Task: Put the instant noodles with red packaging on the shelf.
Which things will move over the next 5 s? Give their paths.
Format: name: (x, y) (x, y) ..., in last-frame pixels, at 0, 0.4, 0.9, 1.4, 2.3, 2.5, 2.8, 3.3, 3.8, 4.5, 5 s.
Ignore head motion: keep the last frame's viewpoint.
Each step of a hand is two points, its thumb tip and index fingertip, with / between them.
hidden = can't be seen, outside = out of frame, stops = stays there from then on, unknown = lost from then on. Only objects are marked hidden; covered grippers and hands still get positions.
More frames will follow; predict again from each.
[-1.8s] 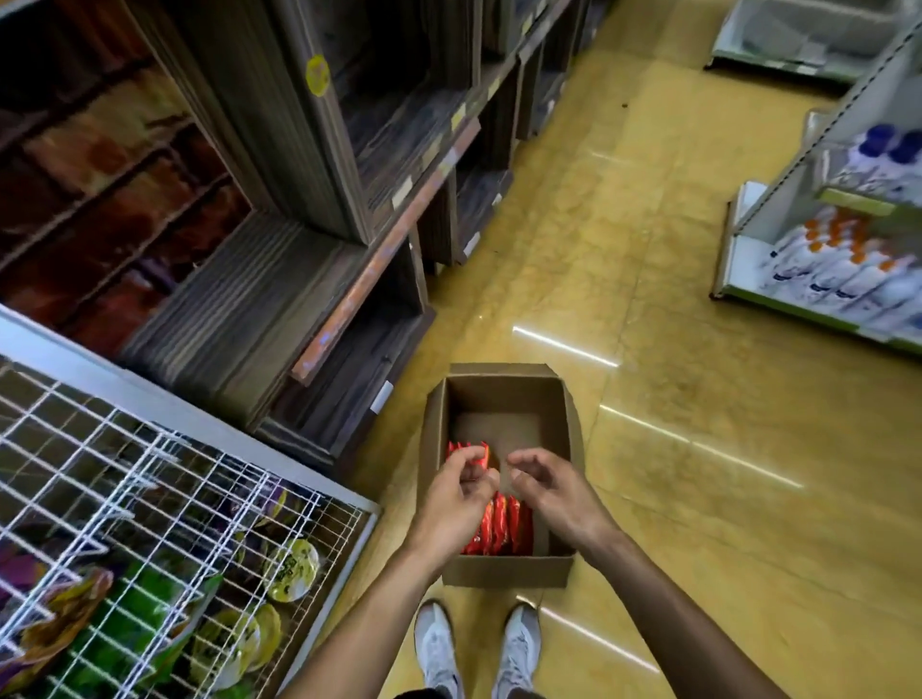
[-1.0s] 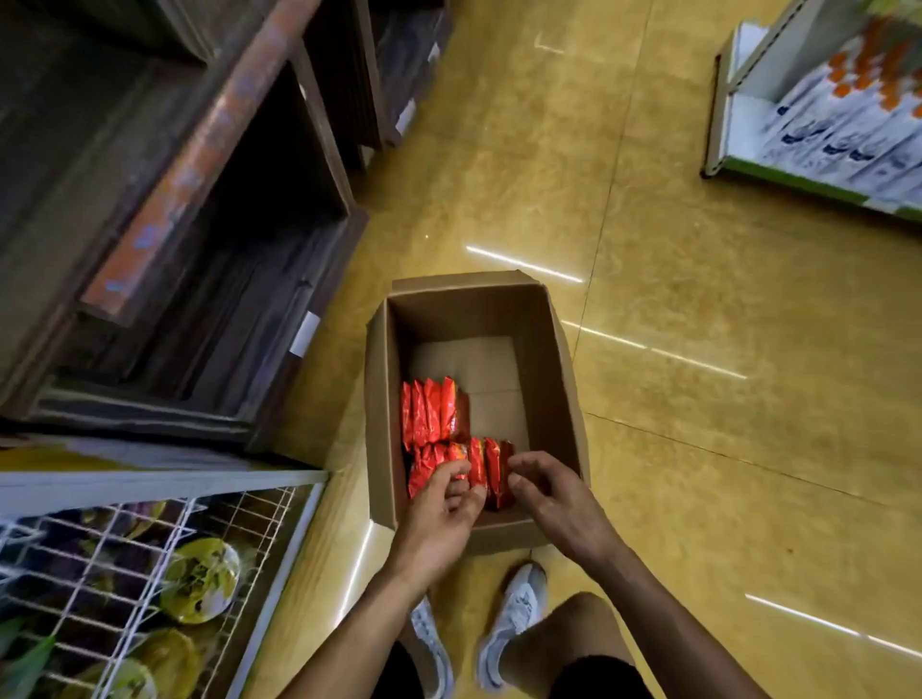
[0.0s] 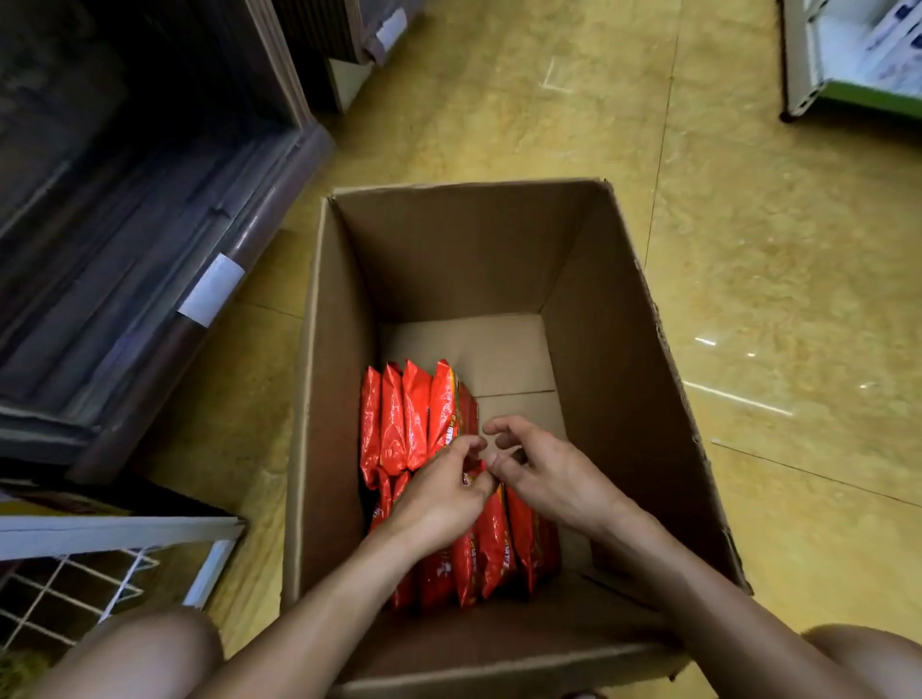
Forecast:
red instant noodle packet: (449, 409) (449, 409) (450, 410) (459, 400) (493, 412) (495, 397) (514, 392) (529, 366) (545, 357) (534, 371) (528, 374)
left hand: (492, 465)/(486, 431) (482, 444)/(469, 414) (485, 460)/(462, 429) (471, 431)/(463, 446) (481, 358)/(492, 342) (445, 350)/(425, 332) (468, 344)/(470, 357) (434, 356)/(449, 362) (458, 434)/(448, 428) (421, 468)/(425, 449) (419, 445)/(414, 433)
right hand: (488, 450)/(483, 424) (490, 439)/(486, 409) (498, 425)/(496, 396) (498, 428)/(493, 404) (500, 375)/(488, 385) (521, 355)/(508, 372) (548, 329)/(523, 357) (569, 314)/(551, 323) (582, 306)/(560, 311) (561, 320)/(545, 325) (554, 322)/(540, 327)

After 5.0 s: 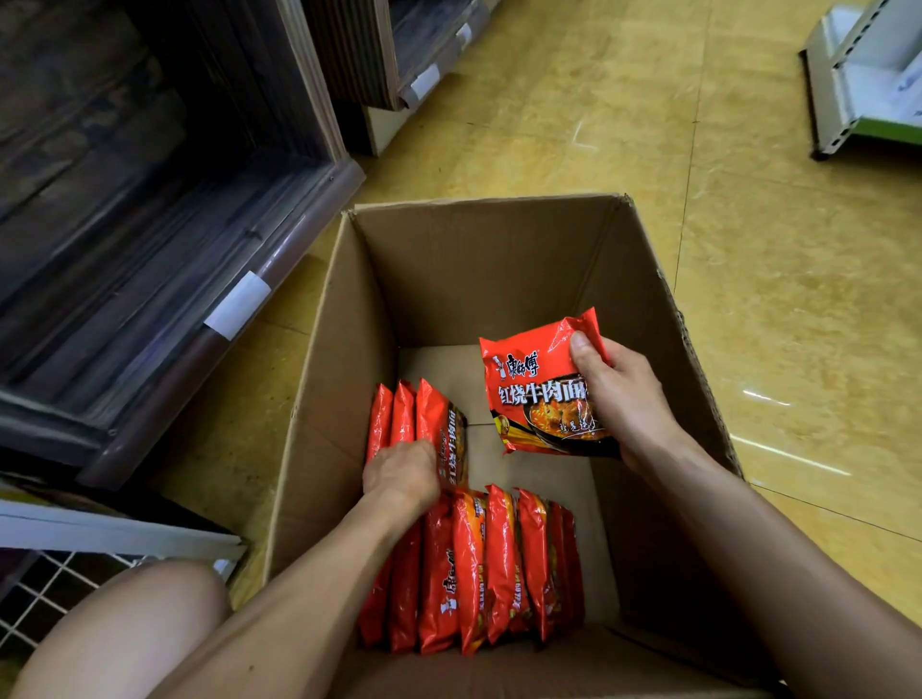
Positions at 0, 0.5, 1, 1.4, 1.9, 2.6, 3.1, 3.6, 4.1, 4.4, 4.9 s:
red instant noodle packet: (545, 388) (541, 390) (538, 391) (544, 393) (551, 397) (523, 409) (504, 422) (526, 396) (509, 396) (510, 408) (495, 444)
red instant noodle packet: (439, 431) (447, 423) (448, 424) (440, 398) (470, 366) (465, 340) (434, 349) (442, 459) (464, 382) (476, 385) (462, 364)
left hand: (428, 466)/(425, 454) (447, 480)/(455, 436) (461, 473)/(453, 464) (435, 426)/(441, 404) (435, 355)/(434, 331) (430, 331)/(443, 325) (417, 337)/(433, 329) (507, 366)/(477, 305) (470, 350)/(468, 336) (474, 357)/(470, 347) (459, 378)/(431, 369)
right hand: (572, 332)/(558, 340) (567, 333)/(553, 343) (565, 333)/(549, 348) (570, 336)/(554, 353) (581, 339)/(568, 344) (570, 340)/(542, 341) (545, 338)/(523, 349) (579, 334)/(553, 349) (540, 335)/(523, 356) (532, 358)/(527, 362) (542, 373)/(526, 386)

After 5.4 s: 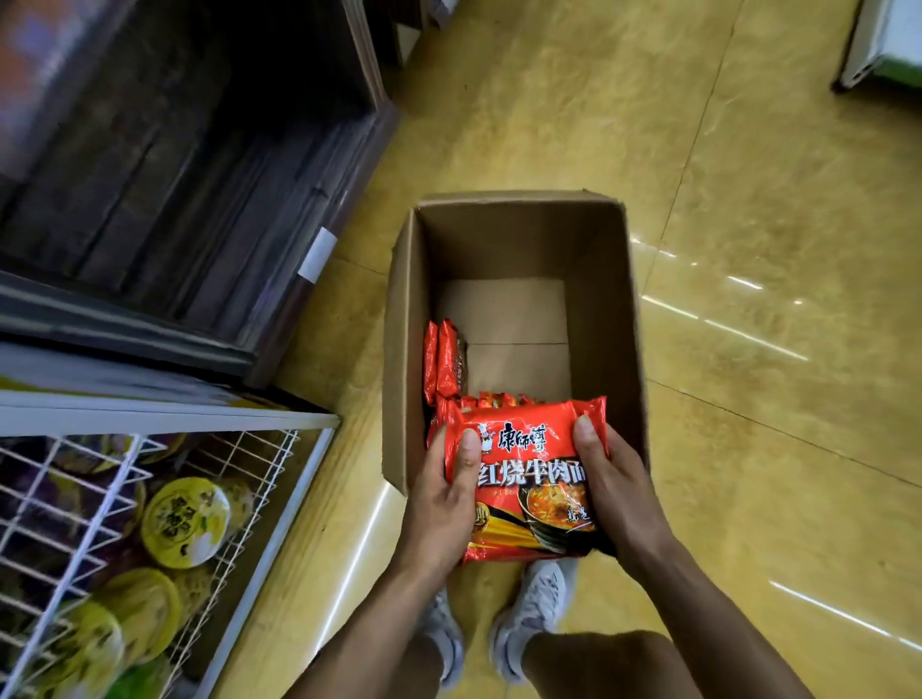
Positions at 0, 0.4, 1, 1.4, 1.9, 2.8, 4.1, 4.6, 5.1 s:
red instant noodle packet: (524, 478) outside hidden hidden hidden hidden hidden hidden hidden
red instant noodle packet: (519, 471) outside hidden hidden hidden hidden hidden hidden hidden
left hand: (475, 424)/(474, 411) (342, 441)/(391, 408) unknown
right hand: (577, 420)/(553, 424) (662, 403)/(596, 428) unknown

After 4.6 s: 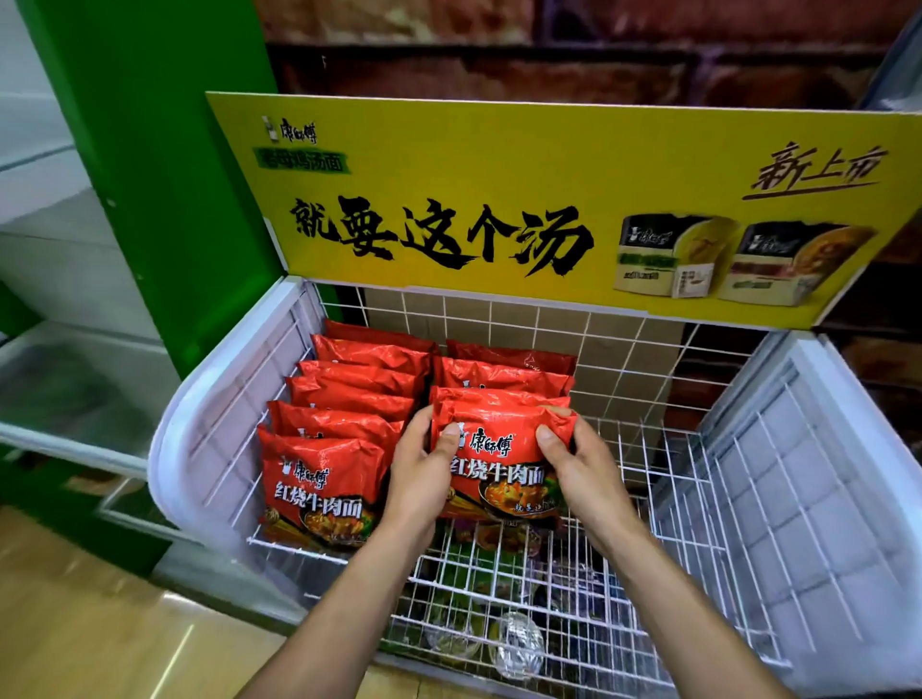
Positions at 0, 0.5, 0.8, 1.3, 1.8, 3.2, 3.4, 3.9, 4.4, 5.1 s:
red instant noodle packet: (500, 464) (490, 458) (487, 459) (483, 477) (483, 478) (485, 456) stops
left hand: (453, 422)/(458, 404) (446, 416)/(441, 397) (448, 418)/(444, 397) (466, 447)/(419, 400) (460, 521)/(423, 435) (464, 504)/(415, 442) (456, 524)/(421, 461) (485, 555)/(465, 489) (557, 596)/(544, 520) outside
right hand: (538, 424)/(536, 405) (526, 421)/(525, 404) (520, 428)/(522, 409) (518, 446)/(541, 413) (494, 531)/(529, 463) (511, 517)/(551, 466) (518, 528)/(561, 478) (527, 563)/(548, 520) (587, 620)/(607, 571) outside

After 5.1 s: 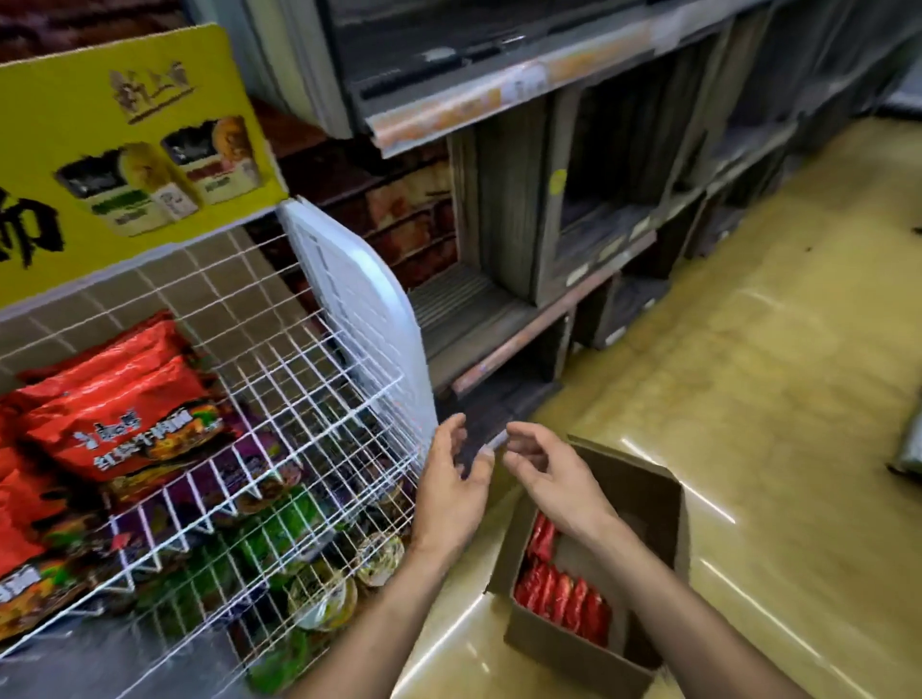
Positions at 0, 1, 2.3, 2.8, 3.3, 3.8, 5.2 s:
red instant noodle packet: (549, 539) (549, 539) (549, 539) (549, 539) (554, 532) (554, 537) (596, 562)
left hand: (485, 450)/(467, 416) (612, 530)/(607, 497) (571, 578)/(568, 557) (564, 554)/(557, 534) (558, 557)/(552, 536) (557, 558)/(553, 549) (582, 544)/(584, 546)
right hand: (508, 458)/(506, 428) (634, 542)/(640, 523) (588, 577)/(589, 563) (583, 557)/(585, 545) (589, 556)/(591, 543) (588, 562)/(589, 549) (608, 543)/(617, 543)

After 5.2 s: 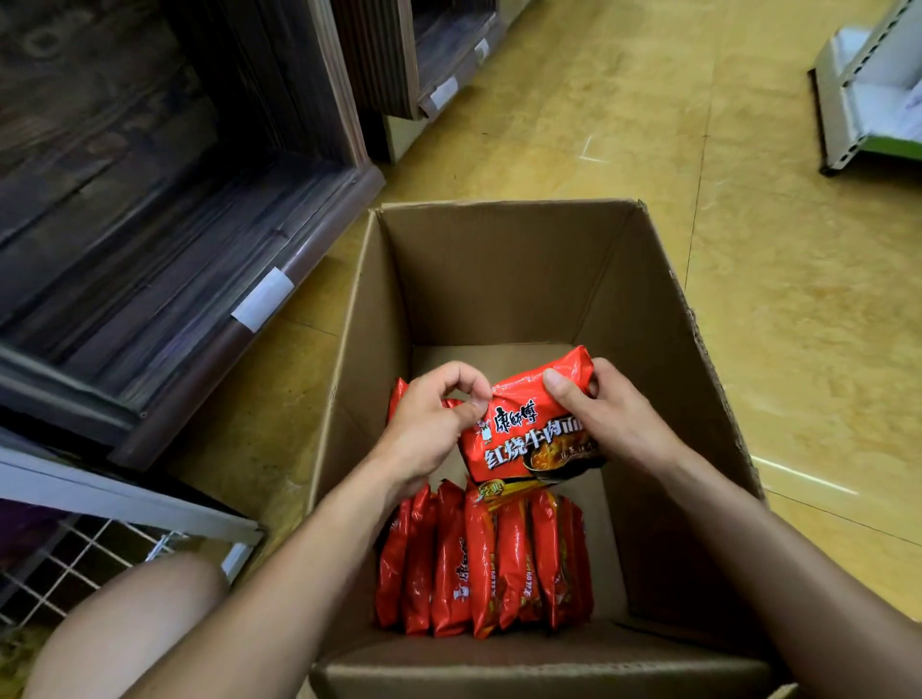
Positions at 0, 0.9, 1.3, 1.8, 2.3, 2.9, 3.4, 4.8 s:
red instant noodle packet: (530, 428) (570, 395) (567, 404) (555, 416) stops
red instant noodle packet: (398, 401) (407, 409) (407, 418) (408, 424) (413, 426) (422, 419) (455, 416) (483, 429)
left hand: (485, 402)/(489, 401) (439, 432)/(429, 431) (441, 450)/(424, 435) (439, 469)/(416, 445) (445, 469)/(422, 467) (418, 465)/(412, 463) (421, 401)/(430, 379) (412, 373)/(426, 359)
right hand: (544, 370)/(559, 370) (604, 321)/(584, 350) (594, 333)/(578, 357) (583, 345)/(571, 367) (580, 345)/(568, 365) (578, 342)/(565, 361) (580, 341)/(567, 361) (573, 351)/(554, 365)

